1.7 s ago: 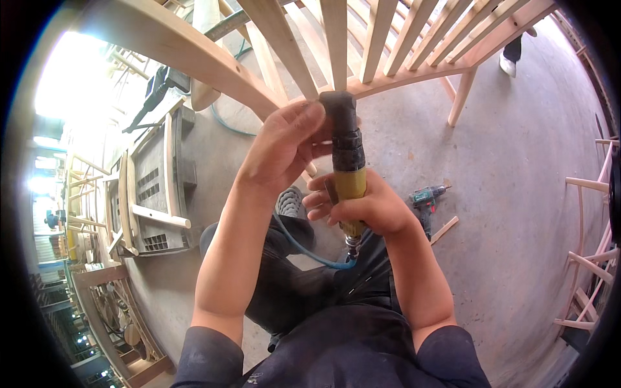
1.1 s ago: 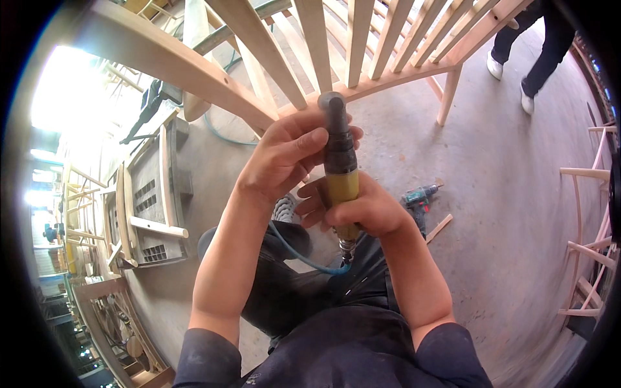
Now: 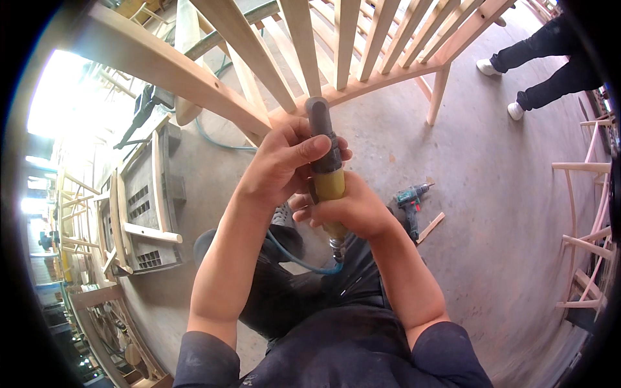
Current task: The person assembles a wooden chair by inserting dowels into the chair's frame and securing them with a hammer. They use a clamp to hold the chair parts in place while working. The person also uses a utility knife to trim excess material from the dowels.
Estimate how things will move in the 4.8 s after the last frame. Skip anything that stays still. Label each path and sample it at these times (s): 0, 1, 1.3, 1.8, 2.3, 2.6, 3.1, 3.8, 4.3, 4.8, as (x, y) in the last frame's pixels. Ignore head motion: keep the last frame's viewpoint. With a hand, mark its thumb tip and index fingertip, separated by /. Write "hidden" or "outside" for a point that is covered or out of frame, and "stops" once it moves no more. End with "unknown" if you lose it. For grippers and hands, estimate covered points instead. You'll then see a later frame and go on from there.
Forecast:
yellow and black pneumatic angle drill: (328, 171) (314, 185) (315, 188) (324, 179) (343, 183) (336, 185) (326, 205) (307, 259) (314, 254) (293, 209)
left hand: (323, 138)/(336, 137) (330, 213)/(328, 209) (344, 179)/(334, 194) (352, 172)/(340, 182) (367, 183)/(357, 195) (354, 186)/(346, 198) (353, 210)/(341, 213) (354, 269)/(336, 272) (359, 258)/(346, 265) (322, 214)/(313, 217)
right hand: (315, 215)/(301, 193) (320, 257)/(295, 234) (314, 240)/(297, 220) (316, 239)/(305, 217) (319, 237)/(316, 213) (316, 239)/(314, 223) (306, 254)/(311, 214) (301, 278)/(305, 243) (305, 275)/(311, 243) (369, 232)/(375, 223)

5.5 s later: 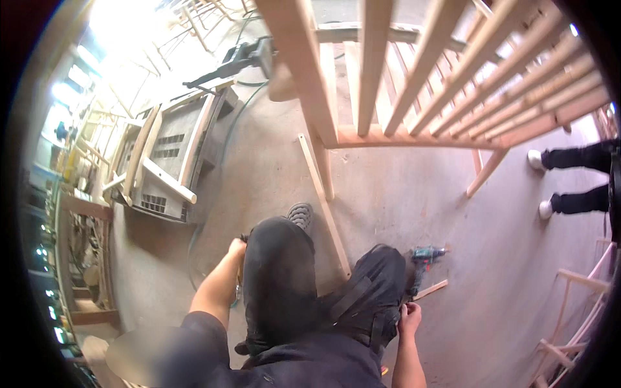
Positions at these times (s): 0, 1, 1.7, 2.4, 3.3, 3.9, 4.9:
yellow and black pneumatic angle drill: (240, 267) hidden hidden hidden hidden (262, 269) (262, 269)
small dark metal screw: hidden (338, 80) hidden hidden hidden hidden (319, 66)
left hand: (258, 252)/(251, 253) (263, 90)/(282, 95) (272, 80)/(293, 86) (272, 78)/(291, 85) (318, 78)/(282, 48) (318, 71)/(275, 40) (316, 50)/(319, 54)
right hand: (404, 306)/(410, 305) (352, 80)/(345, 77) (351, 73)/(341, 78) (351, 69)/(346, 74) (340, 70)/(328, 86) (340, 66)/(334, 84) (338, 70)/(335, 86)

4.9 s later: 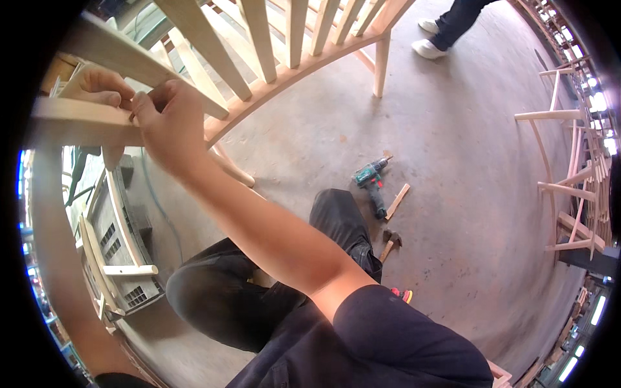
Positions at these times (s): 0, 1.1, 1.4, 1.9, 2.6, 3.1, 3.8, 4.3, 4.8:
orange and black pliers: hidden (364, 261) (351, 241) (303, 171) (202, 121) (204, 121) (216, 119) (213, 124) (205, 127)
small dark metal screw: (130, 109) (144, 93) (150, 88) (155, 96) hidden hidden hidden hidden hidden
left hand: (118, 99)/(129, 95) (135, 105)/(136, 120) (121, 103)/(124, 106) (141, 118)/(124, 116) (140, 115)/(140, 110) (149, 113)/(141, 112) (137, 133)/(132, 130) (148, 116)/(144, 120) (152, 120)/(148, 120)
right hand: (142, 99)/(150, 113) (372, 264)/(379, 261) (365, 256)/(366, 259) (323, 212)/(305, 193) (214, 177)/(224, 164) (212, 185)/(217, 162) (216, 151)/(209, 129) (215, 178)/(214, 154) (210, 168)/(205, 144)

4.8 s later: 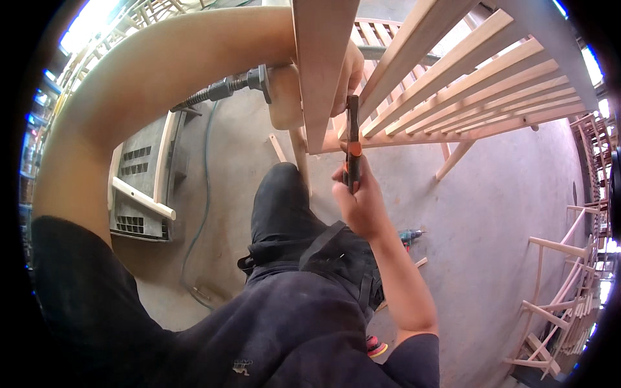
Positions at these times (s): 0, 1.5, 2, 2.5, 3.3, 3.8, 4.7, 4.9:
orange and black pliers: (353, 147) (349, 138) (363, 169) (347, 203) (362, 155) (367, 152) (372, 150) (358, 150)
left hand: (336, 117)/(324, 111) (337, 123)/(326, 118) (335, 119)/(319, 115) (344, 119)/(332, 115) (348, 119)/(333, 116) (348, 116)/(335, 114) (349, 119)/(334, 112) (346, 122)/(330, 111)
right hand: (339, 179)/(343, 158) (338, 161)/(339, 145) (348, 189)/(346, 176) (352, 215)/(354, 208) (352, 186)/(352, 194) (357, 185)/(359, 187) (360, 188)/(363, 181) (351, 172)/(353, 161)

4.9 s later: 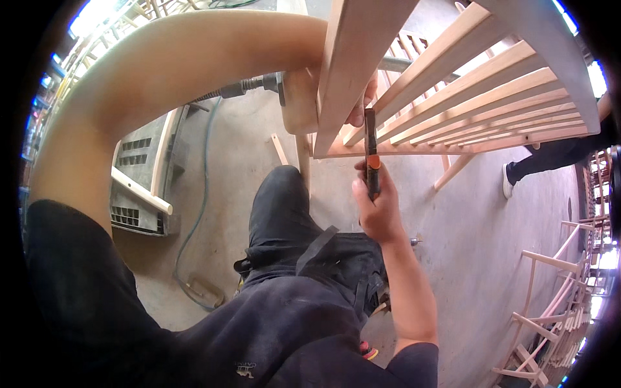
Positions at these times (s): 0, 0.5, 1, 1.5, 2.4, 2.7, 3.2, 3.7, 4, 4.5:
orange and black pliers: (373, 160) (382, 159) (377, 155) (381, 148) (377, 150) (373, 164) (344, 209) (340, 216) stops
small dark metal screw: hidden hidden hidden hidden (374, 118) (377, 120) (379, 121) (374, 107) (373, 105) (365, 121)
right hand: (363, 181)/(365, 170) (366, 197)/(367, 183) (362, 178)/(363, 160) (366, 160)/(367, 148) (362, 153)/(365, 145) (360, 175)/(357, 169) (339, 219)/(354, 217) (381, 109)/(369, 126) (384, 108)/(371, 123) (380, 116)/(370, 115)

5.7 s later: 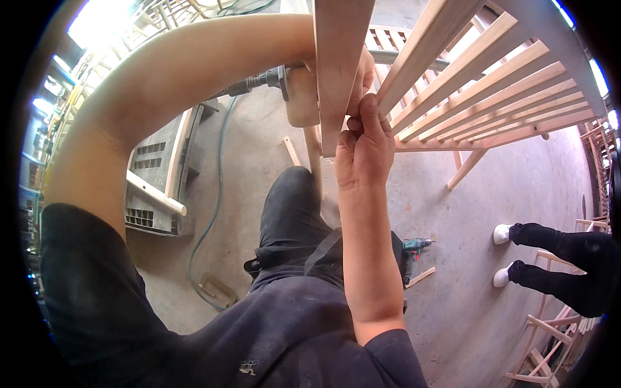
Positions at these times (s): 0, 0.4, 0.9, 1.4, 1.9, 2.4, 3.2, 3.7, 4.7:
small dark metal screw: hidden hidden hidden (351, 107) (359, 106) (368, 105) (354, 118) (410, 141) hidden
left hand: (355, 114)/(341, 110) (349, 126)/(338, 115) (358, 126)/(342, 113) (322, 56)/(320, 59) (301, 121)/(307, 124) (308, 111)/(317, 110) (298, 103)/(314, 108) (306, 96)/(322, 109) (214, 79)/(240, 33)
right hand: (376, 100)/(365, 98) (375, 100)/(364, 100) (373, 103)/(361, 100) (370, 104)/(361, 101) (366, 103)/(362, 97) (362, 102)/(360, 97) (375, 118)/(369, 114) (408, 146)/(401, 140) (390, 139)/(382, 135)

